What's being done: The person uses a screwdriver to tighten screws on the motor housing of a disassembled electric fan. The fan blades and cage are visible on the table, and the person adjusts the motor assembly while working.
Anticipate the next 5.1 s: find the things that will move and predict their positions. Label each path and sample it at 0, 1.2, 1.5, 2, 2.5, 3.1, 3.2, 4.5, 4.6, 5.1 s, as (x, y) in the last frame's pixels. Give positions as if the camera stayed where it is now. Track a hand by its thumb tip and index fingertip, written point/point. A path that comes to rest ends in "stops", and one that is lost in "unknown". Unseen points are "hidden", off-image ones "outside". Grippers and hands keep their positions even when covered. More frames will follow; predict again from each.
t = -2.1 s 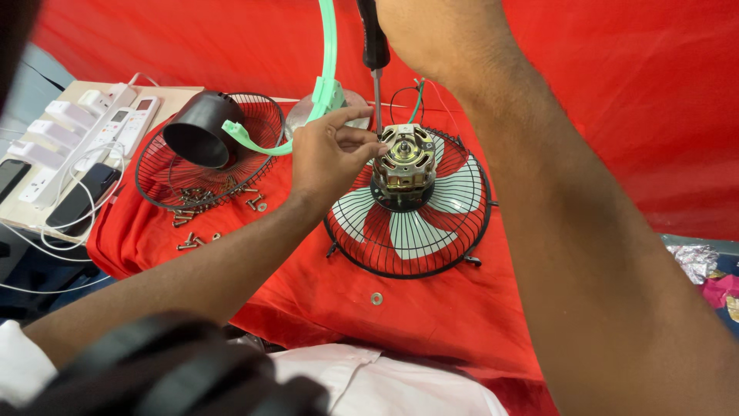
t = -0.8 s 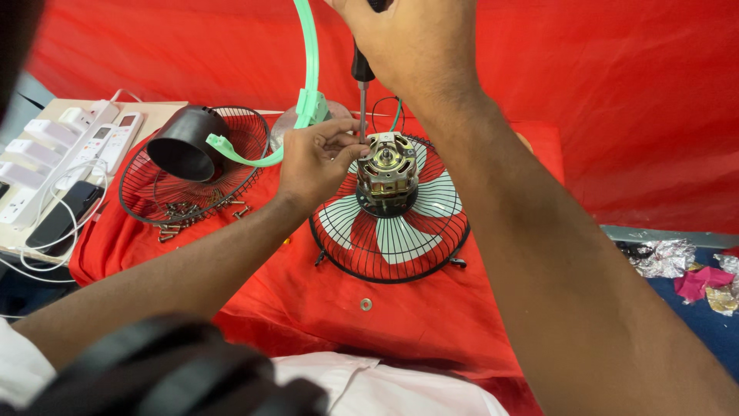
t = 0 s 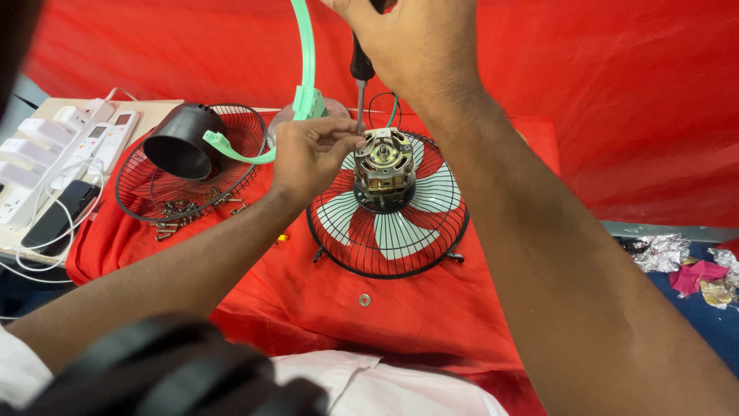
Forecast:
black-handled screwdriver: hidden (353, 57) (360, 60) (354, 56) (356, 68) (357, 70) (355, 72) (359, 67) (360, 67) (361, 60)
left hand: (359, 139)/(360, 127) (359, 132)/(361, 123) (359, 133)/(366, 125) (360, 129)/(360, 117) (361, 133)/(367, 126) (361, 122)/(368, 117) (360, 122)/(368, 116) (371, 135)/(373, 129) (370, 136)/(373, 131) (373, 142)/(372, 136)

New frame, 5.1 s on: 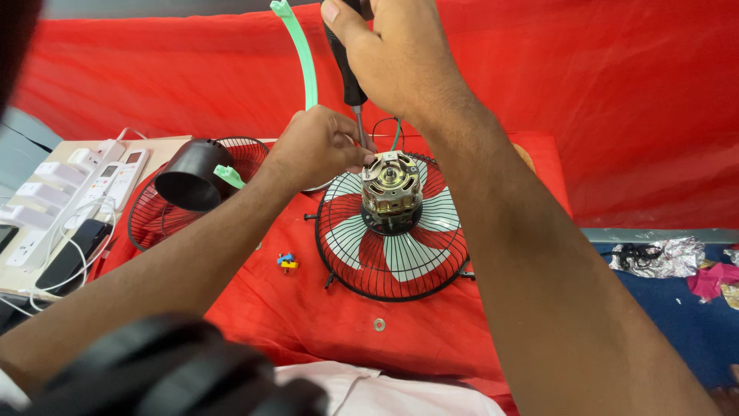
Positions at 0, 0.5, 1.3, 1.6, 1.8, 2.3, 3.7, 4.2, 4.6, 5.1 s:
black-handled screwdriver: (352, 83) (362, 71) (362, 71) (361, 78) (357, 83) (359, 78) (350, 90) (354, 86) (345, 92) (352, 87)
right hand: (329, 6)/(344, 16) (329, 3)/(355, 16) (325, 2)/(355, 12) (350, 4)/(367, 17) (329, 16)/(359, 15) outside/(360, 16) outside/(350, 13) (319, 3)/(344, 23) (313, 13)/(340, 18) (342, 15)/(353, 13)

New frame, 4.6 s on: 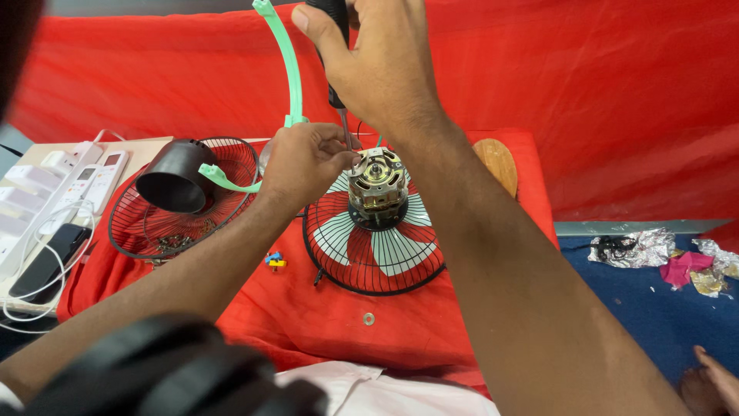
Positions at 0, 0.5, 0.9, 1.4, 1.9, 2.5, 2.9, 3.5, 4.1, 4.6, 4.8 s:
black-handled screwdriver: (335, 92) (341, 88) (349, 76) (345, 93) (339, 86) (335, 91) (342, 90) (340, 92) (345, 88) (341, 86) (340, 95)
right hand: (302, 15)/(329, 19) (331, 17)/(342, 15) (311, 14)/(345, 19) (315, 13)/(349, 19) (323, 9)/(336, 17) (313, 8)/(326, 20) (299, 24)/(343, 40) (301, 19)/(339, 25) (321, 11)/(344, 15) (319, 10)/(340, 22) (305, 18)/(341, 28)

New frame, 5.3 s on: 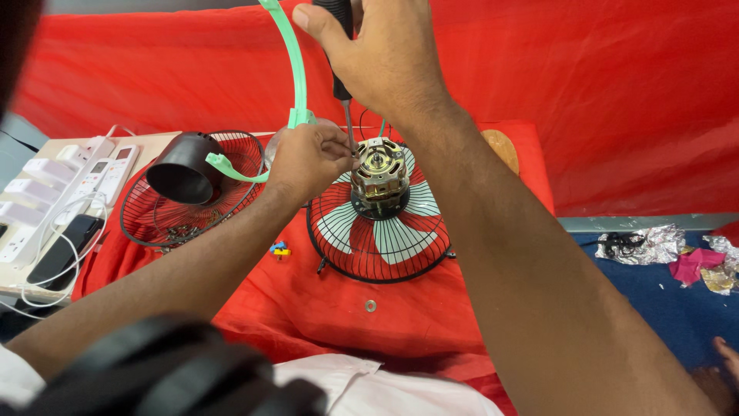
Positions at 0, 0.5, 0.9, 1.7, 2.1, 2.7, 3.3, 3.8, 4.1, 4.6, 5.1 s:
right hand: (306, 9)/(341, 19) (303, 5)/(334, 7) (303, 4)/(327, 17) (286, 23)/(316, 8) outside (292, 5)/(307, 4) (294, 5)/(329, 5) outside/(328, 11) (295, 2)/(318, 1) (295, 15)/(329, 2) (296, 16)/(338, 16)

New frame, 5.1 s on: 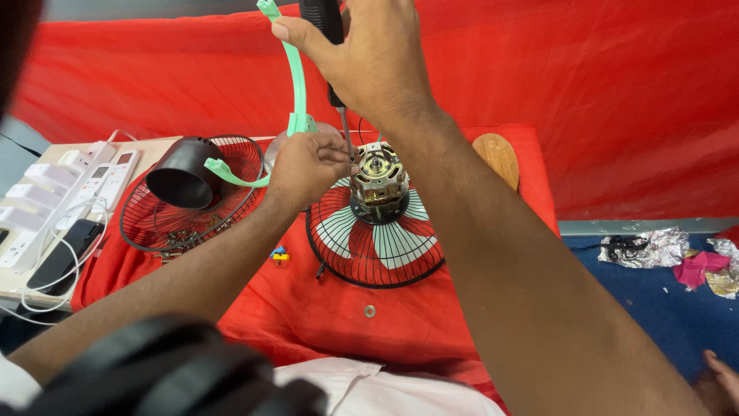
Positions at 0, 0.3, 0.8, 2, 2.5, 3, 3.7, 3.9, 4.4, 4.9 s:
black-handled screwdriver: (335, 90) (335, 87) (333, 89) (336, 81) (341, 82) (343, 74) (338, 80) stops
right hand: (286, 24)/(328, 22) (307, 2)/(318, 7) outside/(320, 1) outside outside (303, 12)/(329, 10) outside outside/(329, 3) outside/(319, 11) outside/(311, 1)

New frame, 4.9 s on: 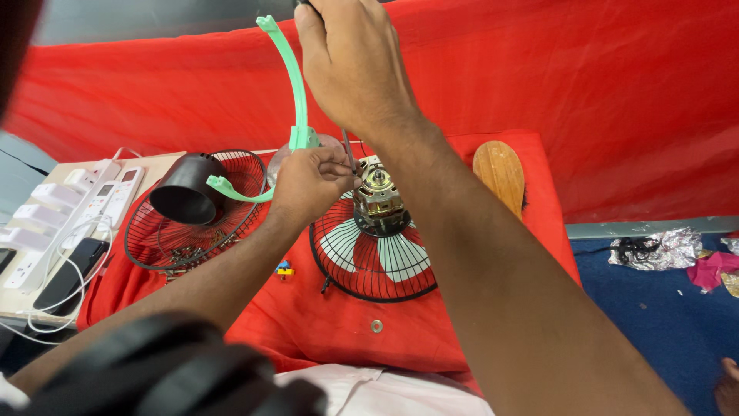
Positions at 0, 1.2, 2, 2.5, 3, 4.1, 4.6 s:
right hand: (298, 8)/(308, 16) (307, 19)/(315, 14) (278, 35)/(291, 9) (296, 22)/(309, 28) (312, 19)/(320, 11) (297, 22)/(302, 23) (305, 14)/(311, 22)

